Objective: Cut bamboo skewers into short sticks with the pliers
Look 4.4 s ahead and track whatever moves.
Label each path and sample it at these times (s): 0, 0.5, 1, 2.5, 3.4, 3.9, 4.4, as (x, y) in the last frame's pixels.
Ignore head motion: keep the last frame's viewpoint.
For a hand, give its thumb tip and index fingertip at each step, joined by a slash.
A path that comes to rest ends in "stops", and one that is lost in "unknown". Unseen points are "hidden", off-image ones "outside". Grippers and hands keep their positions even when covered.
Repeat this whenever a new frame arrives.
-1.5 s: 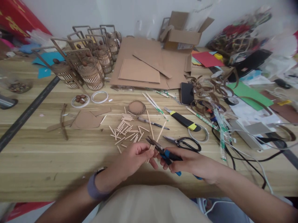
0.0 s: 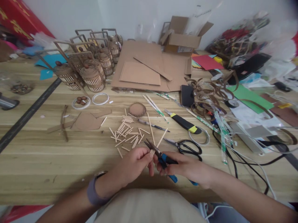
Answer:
blue-handled pliers: (162, 157) (162, 157) (162, 158) (156, 142) (160, 143) (160, 145) (156, 148)
bamboo skewer: (160, 142) (160, 144) (161, 144) hidden (153, 154) (151, 155) (150, 141)
left hand: (159, 151)/(157, 167) (159, 150)/(155, 165) (160, 150)/(153, 167) (140, 151)/(144, 155) (159, 147)/(155, 156) (161, 152)/(157, 159) (155, 142)/(154, 147)
right hand: (164, 173)/(156, 166) (165, 174)/(159, 167) (165, 176)/(157, 167) (155, 145)/(157, 145) (156, 146)/(152, 144) (154, 148)/(151, 144) (145, 156)/(150, 141)

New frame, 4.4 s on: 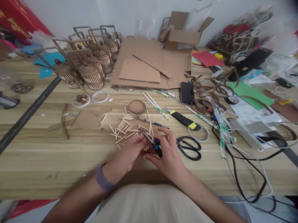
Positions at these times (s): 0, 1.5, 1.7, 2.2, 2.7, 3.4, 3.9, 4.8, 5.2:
blue-handled pliers: (155, 144) (162, 152) (162, 152) (164, 153) (164, 153) (164, 152) (165, 153) (163, 140) (156, 134)
bamboo skewer: (150, 138) (156, 146) (157, 145) (158, 146) (159, 145) (159, 143) (161, 143) (156, 145) (154, 147)
left hand: (154, 138)/(153, 144) (160, 150)/(157, 159) (160, 149)/(157, 159) (162, 150)/(159, 160) (162, 149)/(157, 160) (161, 145)/(157, 157) (162, 144)/(157, 158) (144, 148)/(150, 152) (142, 141)/(145, 144)
right hand: (144, 152)/(150, 138) (159, 162)/(158, 162) (161, 164)/(158, 163) (162, 165)/(159, 162) (164, 164)/(161, 161) (162, 164)/(161, 160) (165, 163)/(162, 160) (160, 142)/(162, 145) (155, 136)/(157, 139)

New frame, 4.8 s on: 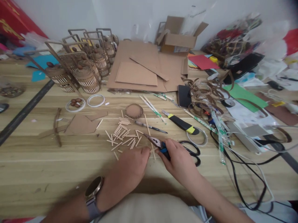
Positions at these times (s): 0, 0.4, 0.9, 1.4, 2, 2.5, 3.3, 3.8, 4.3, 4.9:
blue-handled pliers: (161, 146) (154, 139) (157, 150) (158, 143) (150, 134) (157, 133) (157, 135) (155, 136) (160, 134) (155, 142)
bamboo skewer: (154, 152) (152, 154) (148, 157) (146, 156) hidden hidden hidden hidden hidden hidden
bamboo skewer: (148, 126) (148, 126) (148, 126) (148, 126) (146, 125) (152, 133) (128, 130) (134, 133) (139, 135) (123, 124)
left hand: (142, 156)/(148, 159) (139, 148)/(143, 151) (152, 145)/(149, 153) (153, 148)/(151, 156) (129, 142)/(132, 145) (148, 147)/(152, 152) (139, 140)/(142, 150) unknown
right hand: (158, 149)/(161, 151) (153, 142)/(155, 145) (152, 153)/(154, 156) (150, 152)/(151, 145) (151, 140)/(151, 137) (147, 138)/(151, 137) (149, 137)/(149, 135) (148, 138)/(149, 136) (152, 136)/(151, 135) (141, 147)/(149, 136)

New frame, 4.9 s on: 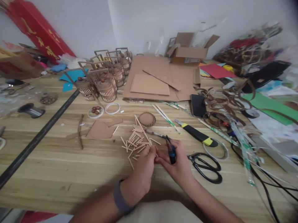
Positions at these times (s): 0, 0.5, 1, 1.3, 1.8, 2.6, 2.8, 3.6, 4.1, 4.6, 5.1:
blue-handled pliers: (171, 152) (170, 151) (176, 146) (174, 146) (171, 152) (174, 163) (177, 168) (165, 167) stops
bamboo skewer: (144, 131) (153, 127) (168, 135) (167, 137) (151, 135) (150, 139) (151, 142) (159, 149) (162, 147) (164, 148) (164, 148)
left hand: (159, 144)/(158, 152) (159, 144)/(161, 154) (168, 159)/(168, 170) (168, 158)/(169, 166) (160, 147)/(159, 153) (155, 153)/(155, 158) (156, 156)/(155, 162) (163, 166)/(162, 176) (163, 167)/(161, 173) (165, 166)/(162, 174) (166, 167)/(162, 175)
right hand: (156, 155)/(164, 145) (158, 166)/(160, 150) (163, 151)/(168, 148) (161, 152)/(167, 150) (156, 159)/(162, 148) (169, 173)/(166, 170) (175, 182)/(169, 177) (169, 184)/(163, 182) (168, 182)/(163, 178) (167, 181)/(162, 178) (168, 180)/(166, 179)

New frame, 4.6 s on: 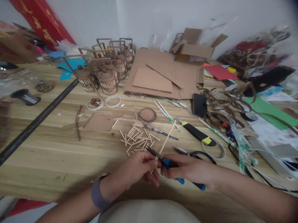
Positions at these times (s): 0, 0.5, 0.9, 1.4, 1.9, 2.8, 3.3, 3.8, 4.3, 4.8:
blue-handled pliers: (166, 162) (166, 163) (168, 164) (168, 163) (168, 163) (168, 159) (164, 152) (159, 148) (162, 150) (175, 149)
bamboo skewer: (165, 144) (166, 144) (167, 144) (167, 145) (167, 144) (167, 140) (171, 128) (178, 144) (177, 142) (176, 145)
left hand: (165, 161)/(160, 169) (167, 162)/(160, 170) (167, 161)/(161, 170) (168, 161)/(164, 172) (166, 160)/(162, 171) (168, 155)/(163, 166) (147, 154)/(148, 163) (143, 155)/(147, 157) (148, 156)/(149, 162) (150, 152)/(147, 164)
right hand: (166, 176)/(161, 173) (167, 175)/(164, 175) (169, 175)/(168, 175) (169, 176)/(165, 174) (165, 177)/(166, 176) (165, 171)/(167, 168) (164, 154)/(160, 148) (158, 151)/(160, 151) (158, 152)/(160, 153) (165, 153)/(167, 156)

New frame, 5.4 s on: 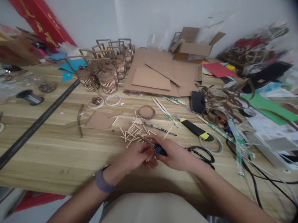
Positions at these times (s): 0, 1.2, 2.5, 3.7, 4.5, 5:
blue-handled pliers: (157, 147) (157, 146) (166, 156) (167, 158) (167, 156) (169, 155)
bamboo skewer: (163, 138) (148, 127) (160, 142) (162, 145) (164, 142) (160, 133)
left hand: (159, 149)/(155, 157) (155, 143)/(154, 143) (162, 152)/(160, 163) (163, 154)/(161, 165) (164, 152)/(160, 162) (156, 145)/(153, 156)
right hand: (158, 153)/(144, 138) (151, 150)/(149, 133) (165, 168)/(160, 166) (168, 170)/(167, 170) (169, 168)/(166, 165) (168, 165)/(165, 163)

